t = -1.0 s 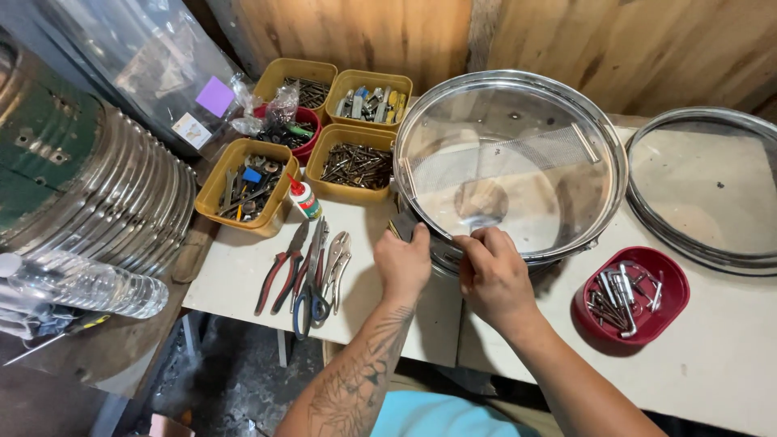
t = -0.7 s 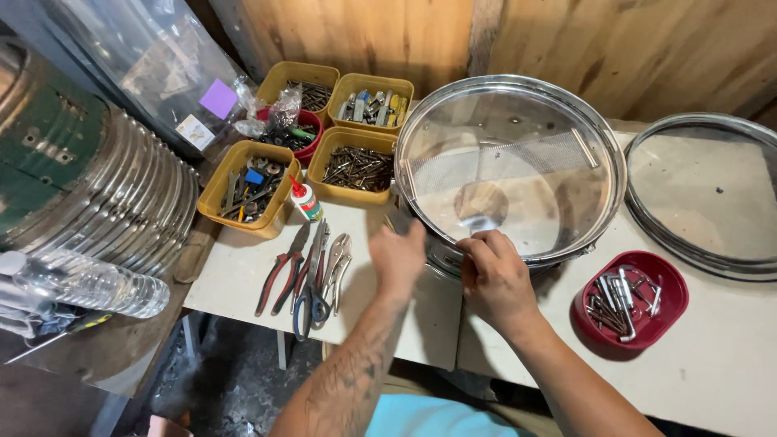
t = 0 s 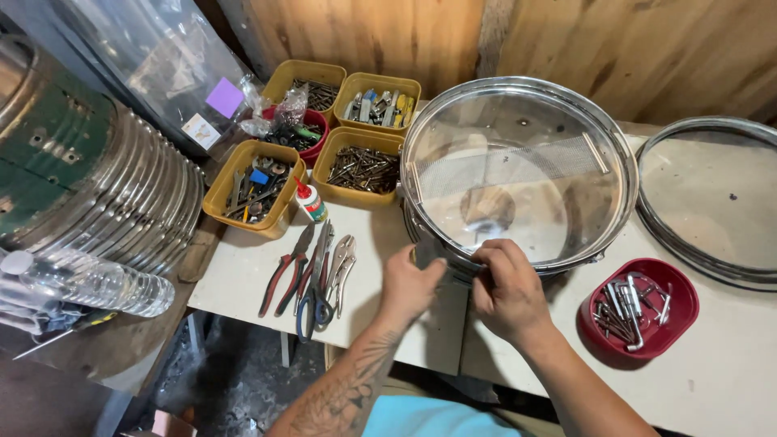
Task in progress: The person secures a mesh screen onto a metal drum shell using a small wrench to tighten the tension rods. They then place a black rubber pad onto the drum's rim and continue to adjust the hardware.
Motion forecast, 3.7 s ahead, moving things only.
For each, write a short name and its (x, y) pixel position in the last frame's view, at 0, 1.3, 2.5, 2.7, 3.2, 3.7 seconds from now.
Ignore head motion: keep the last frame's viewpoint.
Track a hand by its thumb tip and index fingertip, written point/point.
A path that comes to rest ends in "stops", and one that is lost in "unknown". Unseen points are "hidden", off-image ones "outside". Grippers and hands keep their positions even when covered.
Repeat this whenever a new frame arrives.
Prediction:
small black pad: (425, 254) hidden hidden (432, 252) (438, 256) (443, 260)
left hand: (446, 269)/(439, 264) (416, 232)/(417, 228) (393, 227)/(411, 215) (425, 254)/(438, 247) (406, 223)/(416, 216) (434, 259)/(448, 249)
right hand: (482, 270)/(473, 259) (526, 266)/(531, 259) (553, 265)/(552, 255) (545, 259)/(546, 256) (484, 268)/(483, 261) (505, 278)/(488, 262)

